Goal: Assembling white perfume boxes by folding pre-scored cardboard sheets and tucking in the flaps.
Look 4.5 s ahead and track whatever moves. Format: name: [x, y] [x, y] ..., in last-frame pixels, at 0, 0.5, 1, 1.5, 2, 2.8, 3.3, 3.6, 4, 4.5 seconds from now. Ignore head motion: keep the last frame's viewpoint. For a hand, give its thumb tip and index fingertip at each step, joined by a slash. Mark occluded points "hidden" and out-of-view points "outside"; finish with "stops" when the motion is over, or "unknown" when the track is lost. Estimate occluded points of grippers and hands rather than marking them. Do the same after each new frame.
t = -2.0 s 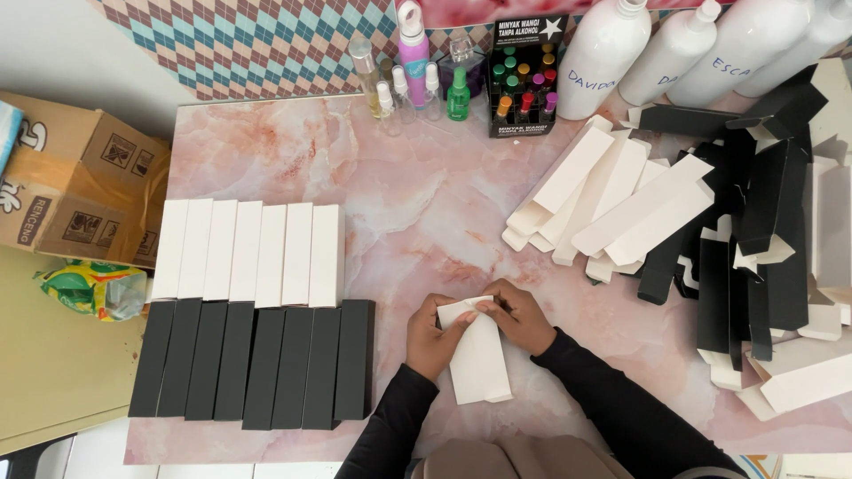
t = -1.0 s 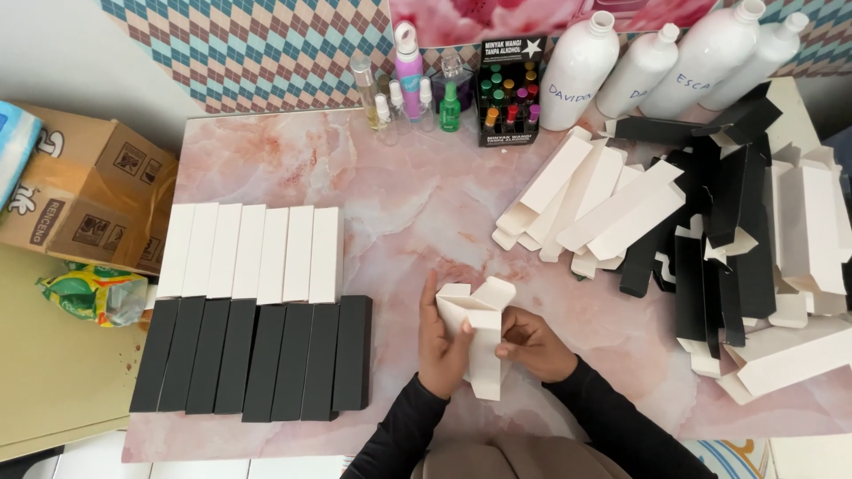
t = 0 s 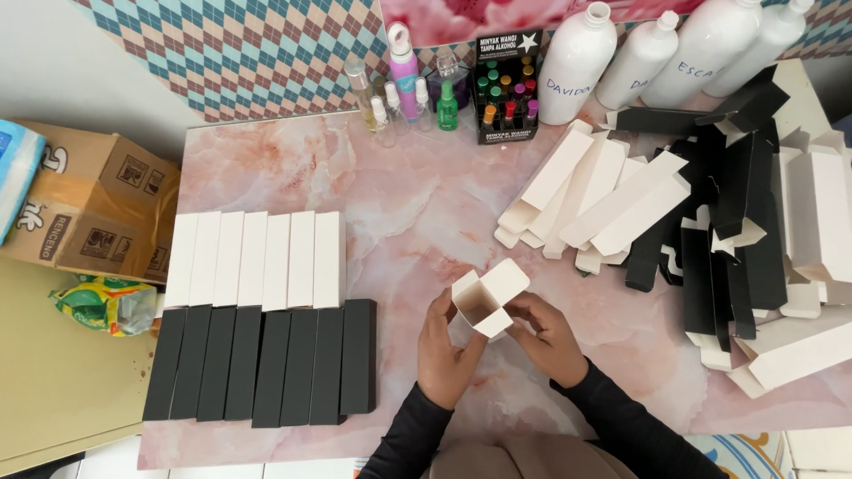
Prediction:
white cardboard perfume box: [479, 310] [450, 285] [498, 289] [479, 296] [488, 271] [499, 307] [506, 304] [504, 303] stops
left hand: [482, 328]/[452, 290] [415, 290]/[433, 272] [474, 318]/[446, 291] [472, 307]/[472, 312] [484, 316]/[479, 305] [482, 331]/[488, 304] [488, 334]/[506, 315] [484, 334]/[507, 314] [492, 329]/[486, 310] [489, 330]/[503, 325]
right hand: [507, 321]/[499, 304] [510, 338]/[549, 280] [488, 316]/[504, 274] [476, 322]/[491, 297] [498, 297]/[521, 253] [515, 330]/[515, 297] [522, 336]/[515, 304] [519, 334]/[513, 304] [524, 327]/[521, 315] [530, 327]/[520, 323]

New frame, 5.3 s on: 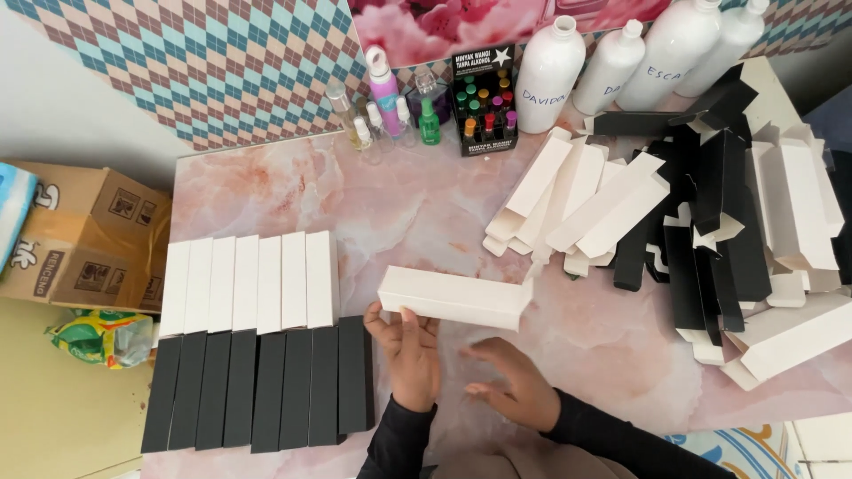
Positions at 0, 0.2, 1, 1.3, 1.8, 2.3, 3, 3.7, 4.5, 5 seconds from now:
white cardboard perfume box: [453, 297] [481, 312] [467, 321] [474, 324] [478, 327] [476, 326] [476, 323] [482, 339] [483, 327] [478, 324]
left hand: [402, 313]/[387, 302] [432, 320]/[425, 315] [470, 344]/[457, 313] [474, 348]/[468, 319] [473, 345]/[472, 324] [478, 344]/[460, 319] [470, 341]/[470, 335] [508, 422]/[464, 324] [497, 388]/[462, 320] [495, 382]/[483, 330]
right hand: [468, 386]/[460, 350] [482, 347]/[485, 306] [486, 345]/[478, 308] [496, 346]/[480, 317] [489, 345]/[489, 334] [497, 334]/[483, 331] [495, 342]/[481, 334] [476, 334]/[478, 270] [479, 299]/[483, 266] [464, 288]/[474, 263]

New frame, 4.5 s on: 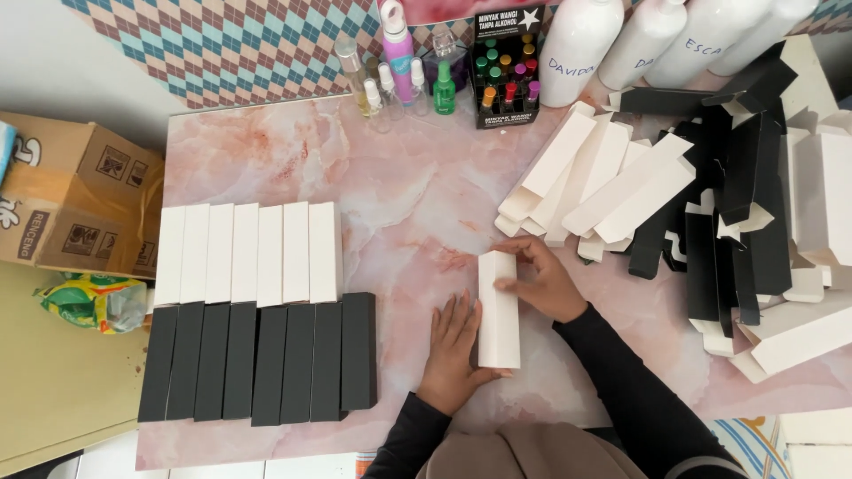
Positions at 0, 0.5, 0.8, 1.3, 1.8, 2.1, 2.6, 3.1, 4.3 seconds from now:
left hand: [509, 372]/[476, 302] [507, 365]/[497, 313] [505, 364]/[487, 308] [514, 366]/[481, 299] [512, 366]/[505, 316] [508, 364]/[485, 307] [501, 358]/[498, 314] [499, 362]/[494, 312] [511, 370]/[496, 325]
right hand: [496, 281]/[501, 247] [480, 269]/[490, 243] [507, 247]/[505, 237] [488, 316]/[500, 243] [508, 237]/[516, 238] [500, 310]/[506, 250] [486, 262]/[501, 250] [510, 282]/[524, 252] [505, 271]/[509, 255]

